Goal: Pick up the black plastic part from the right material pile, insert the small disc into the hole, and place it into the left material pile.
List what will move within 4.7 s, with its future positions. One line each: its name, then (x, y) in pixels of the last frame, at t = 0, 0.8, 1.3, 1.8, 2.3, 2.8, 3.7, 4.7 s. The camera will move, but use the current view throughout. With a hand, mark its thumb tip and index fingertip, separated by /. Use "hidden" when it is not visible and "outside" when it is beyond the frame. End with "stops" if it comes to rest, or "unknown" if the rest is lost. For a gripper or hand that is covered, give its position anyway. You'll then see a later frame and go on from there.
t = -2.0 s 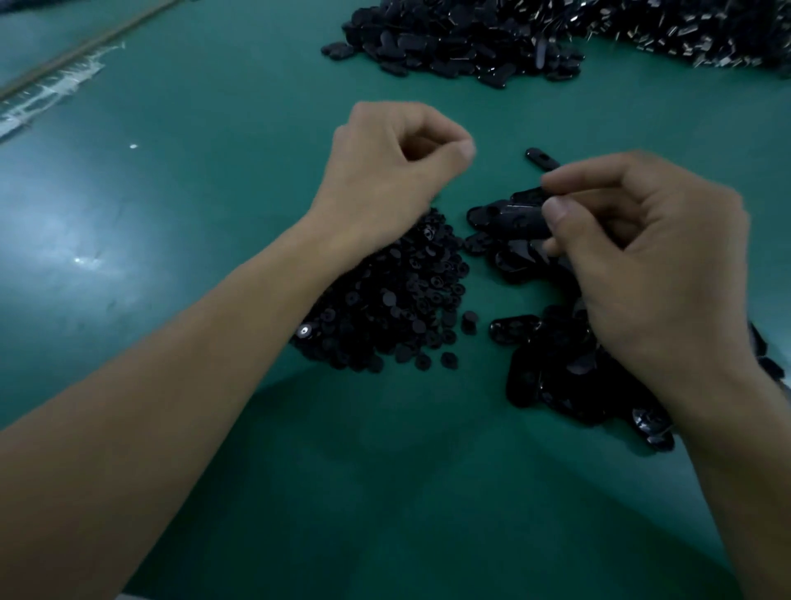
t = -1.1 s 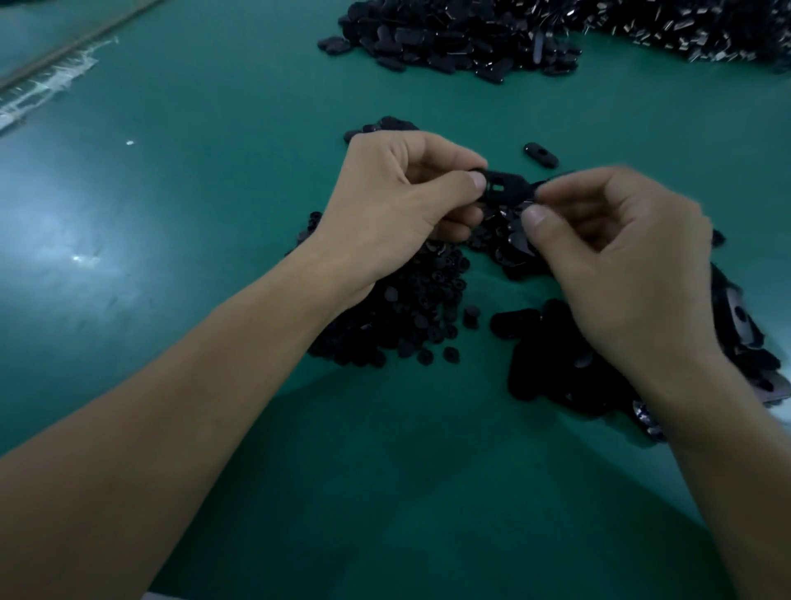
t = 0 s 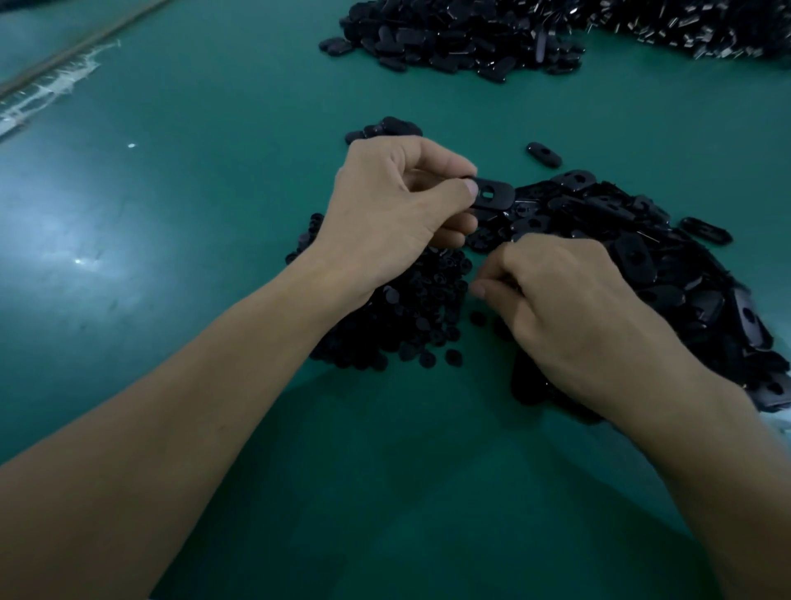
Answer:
black oval plastic part: (487, 194) (510, 197) (514, 205) (519, 207) (507, 211) (511, 200) (510, 208) (382, 138)
left hand: (466, 190)/(468, 187) (490, 203)/(499, 189) (502, 215)/(513, 202) (502, 214)/(508, 204) (495, 221)/(501, 206) (501, 213)/(502, 191) (500, 221)/(499, 208) (393, 133)/(382, 119)
right hand: (467, 276)/(473, 288) (531, 201)/(526, 174) (524, 206)/(525, 198) (528, 210)/(573, 203) (523, 215)/(544, 232) (521, 206)/(524, 192) (518, 217)/(526, 212) (518, 267)/(524, 221)

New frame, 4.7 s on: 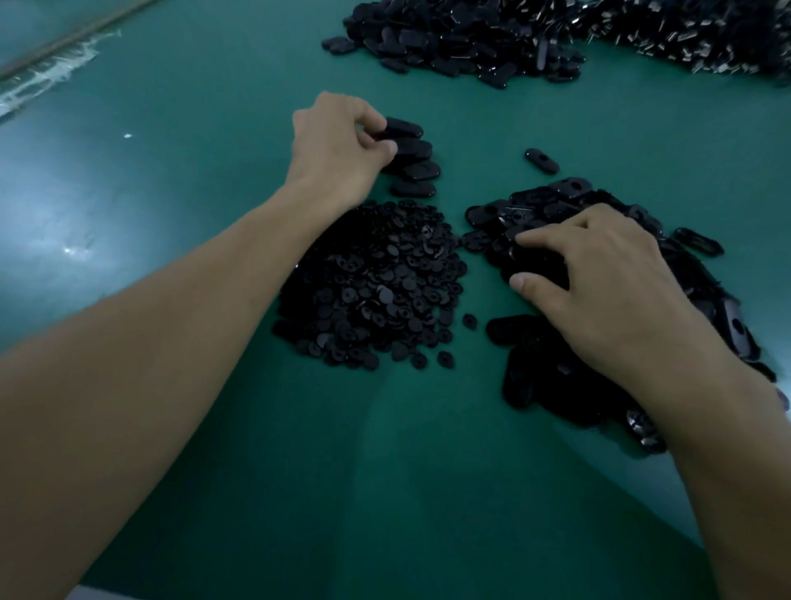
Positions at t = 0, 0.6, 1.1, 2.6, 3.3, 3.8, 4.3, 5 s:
black oval plastic part: (539, 262) (547, 264) (534, 210) (491, 179) (482, 189) (483, 198) (509, 208) (509, 224)
small black disc: hidden hidden hidden (471, 279) (513, 236) (515, 216) (522, 208) hidden
left hand: (393, 134)/(382, 119) (469, 196)/(465, 209) (486, 234)/(501, 201) (471, 167)/(488, 159) (466, 180)/(478, 167) (470, 198)/(476, 183) (497, 213)/(507, 197) (495, 239)/(516, 218)
right hand: (512, 272)/(520, 226) (512, 265)/(538, 261) (549, 200)/(575, 203) (489, 255)/(486, 229) (523, 225)/(525, 240) (530, 213)/(516, 199) (523, 208)/(529, 198) (514, 230)/(559, 232)

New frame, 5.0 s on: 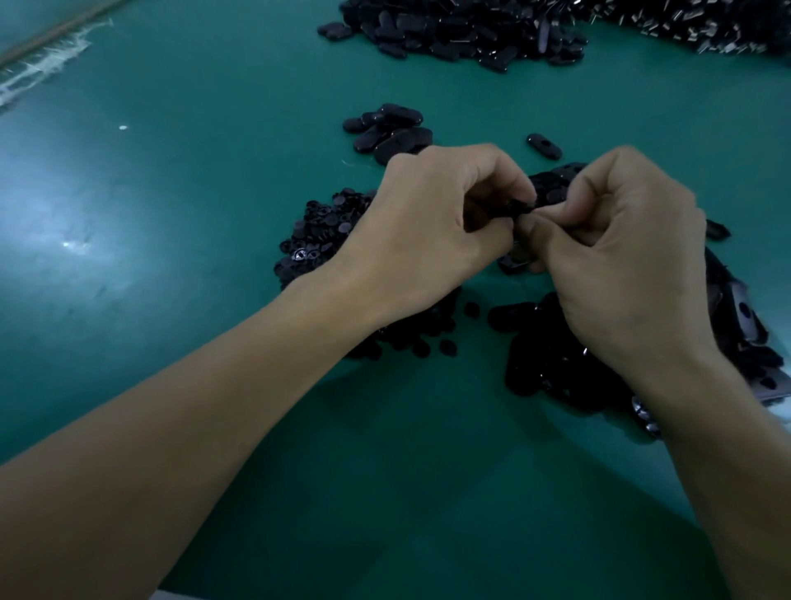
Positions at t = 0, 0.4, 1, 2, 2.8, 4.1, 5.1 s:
black oval plastic part: (514, 209) (500, 200) (507, 204) (507, 207) (392, 124) hidden hidden
black oval plastic part: hidden hidden hidden hidden hidden (523, 190) (470, 164)
left hand: (500, 225)/(522, 202) (495, 210)/(506, 185) (507, 218)/(514, 194) (506, 219)/(512, 204) (396, 116)/(394, 107) (491, 197)/(502, 189) (459, 154)/(456, 139)
right hand: (519, 215)/(566, 215) (516, 209)/(527, 195) (514, 212)/(519, 202) (519, 216)/(529, 210) (504, 248)/(511, 233) (541, 178)/(535, 187) (464, 288)/(475, 293)

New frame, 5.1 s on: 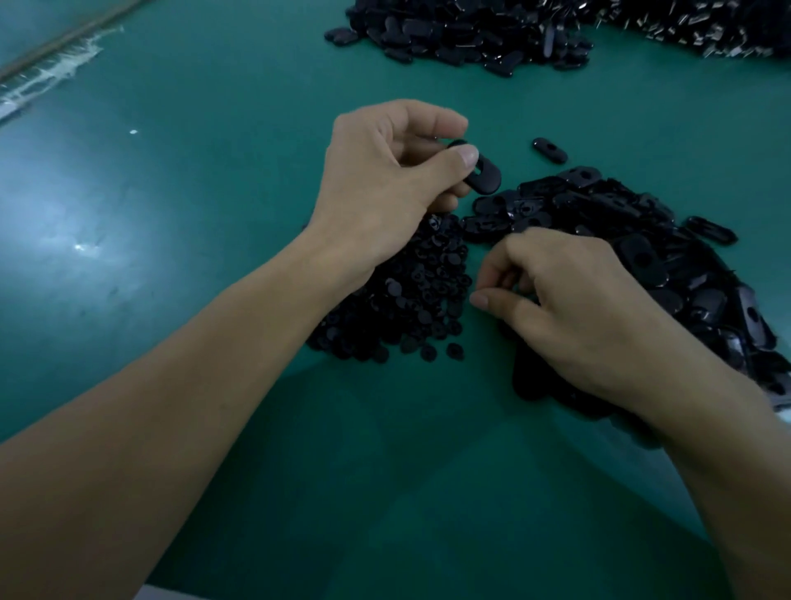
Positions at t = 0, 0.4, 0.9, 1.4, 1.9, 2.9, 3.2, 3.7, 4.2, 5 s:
black oval plastic part: (476, 168) (484, 173) (519, 195) (524, 199) (528, 207) (524, 197) (522, 194) (525, 200) (517, 199) (391, 128)
small black disc: (472, 292) (504, 223) (533, 204) hidden hidden hidden hidden hidden hidden hidden
left hand: (465, 159)/(462, 144) (472, 174)/(466, 169) (495, 195)/(503, 180) (511, 202)/(519, 189) (514, 222)/(528, 200) (517, 213)/(503, 169) (513, 211)/(509, 177) (518, 219)/(518, 190) (507, 212)/(507, 188) (382, 138)/(382, 114)
right hand: (469, 291)/(481, 296) (512, 218)/(499, 212) (525, 205)/(541, 175) (527, 198)/(530, 183) (530, 211)/(577, 187) (524, 208)/(531, 192) (531, 198)/(535, 186) (532, 206)/(543, 203) (540, 202)/(535, 186) (505, 254)/(513, 221)

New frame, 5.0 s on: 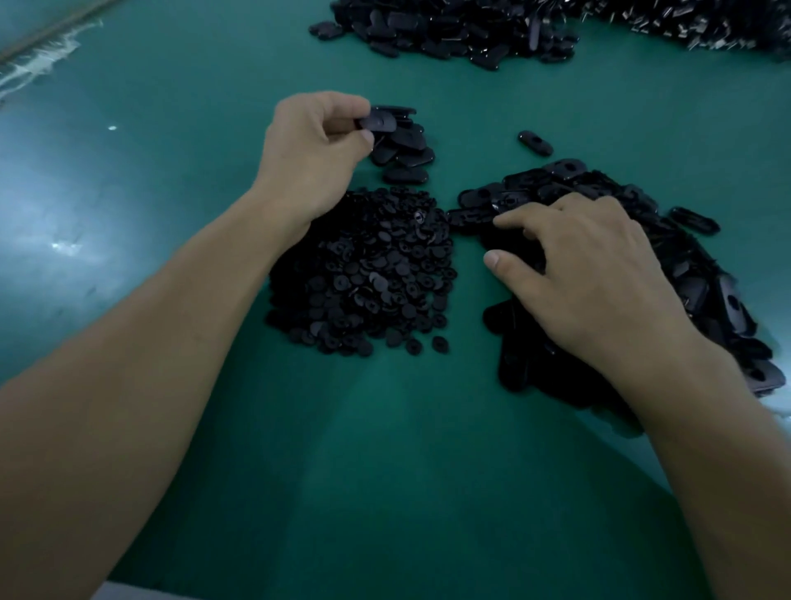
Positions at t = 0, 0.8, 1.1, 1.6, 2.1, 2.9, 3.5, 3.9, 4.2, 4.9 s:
black oval plastic part: hidden hidden (528, 224) (517, 188) (514, 187) (478, 157) (453, 155) (454, 156) (454, 153) (469, 182)
small black disc: hidden hidden hidden hidden hidden hidden (458, 270) (452, 264) (462, 264) (495, 212)
left hand: (366, 131)/(366, 108) (463, 187)/(460, 207) (468, 184)/(464, 207) (494, 184)/(484, 162) (501, 185)/(494, 185) (464, 144)/(455, 154) (436, 146)/(445, 137) (438, 149)/(447, 138) (437, 149)/(445, 137) (452, 174)/(461, 164)
right hand: (491, 247)/(499, 213) (516, 235)/(501, 229) (530, 225)/(512, 215) (528, 185)/(533, 163) (525, 169)/(532, 165) (473, 227)/(484, 204) (468, 265)/(462, 251) (457, 261)/(454, 245) (468, 258)/(471, 258) (509, 200)/(500, 187)

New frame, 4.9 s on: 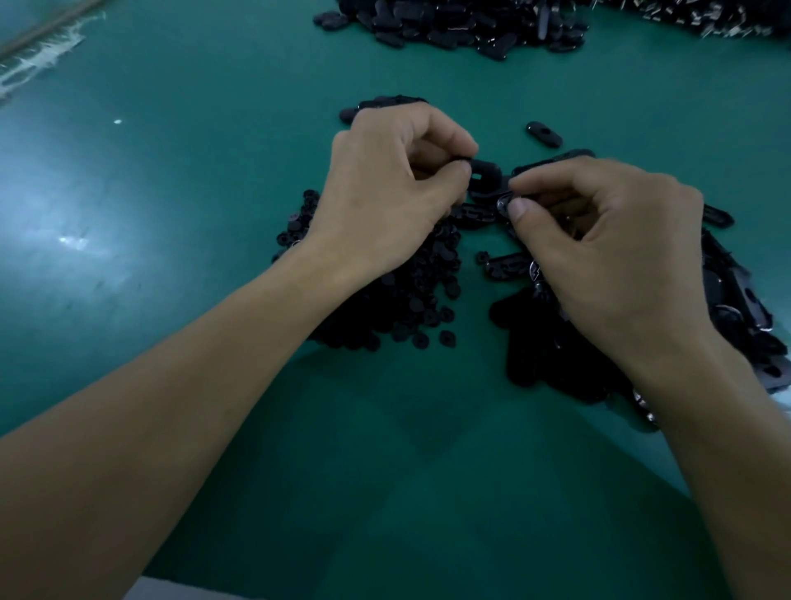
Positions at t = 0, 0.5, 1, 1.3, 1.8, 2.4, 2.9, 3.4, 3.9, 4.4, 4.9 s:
black oval plastic part: (477, 174) (485, 179) (516, 200) (515, 197) (507, 213) (489, 183) (508, 178) (508, 182) (507, 184) (395, 96) (410, 106)
small black disc: (504, 204) (519, 186) hidden hidden hidden hidden hidden hidden hidden hidden hidden
left hand: (460, 166)/(469, 155) (464, 174)/(476, 163) (495, 204)/(510, 192) (495, 200)/(511, 185) (491, 219)/(514, 203) (480, 192)/(493, 170) (501, 187)/(509, 157) (501, 195)/(508, 175) (504, 196)/(510, 179) (383, 91)/(380, 57) (407, 105)/(403, 85)
right hand: (518, 192)/(509, 179) (533, 180)/(517, 159) (533, 189)/(587, 168) (523, 201)/(573, 177) (514, 217)/(569, 203) (499, 213)/(516, 174) (518, 185)/(522, 167) (515, 190)/(530, 192) (519, 186)/(524, 187) (531, 217)/(529, 201) (520, 211)/(529, 211)

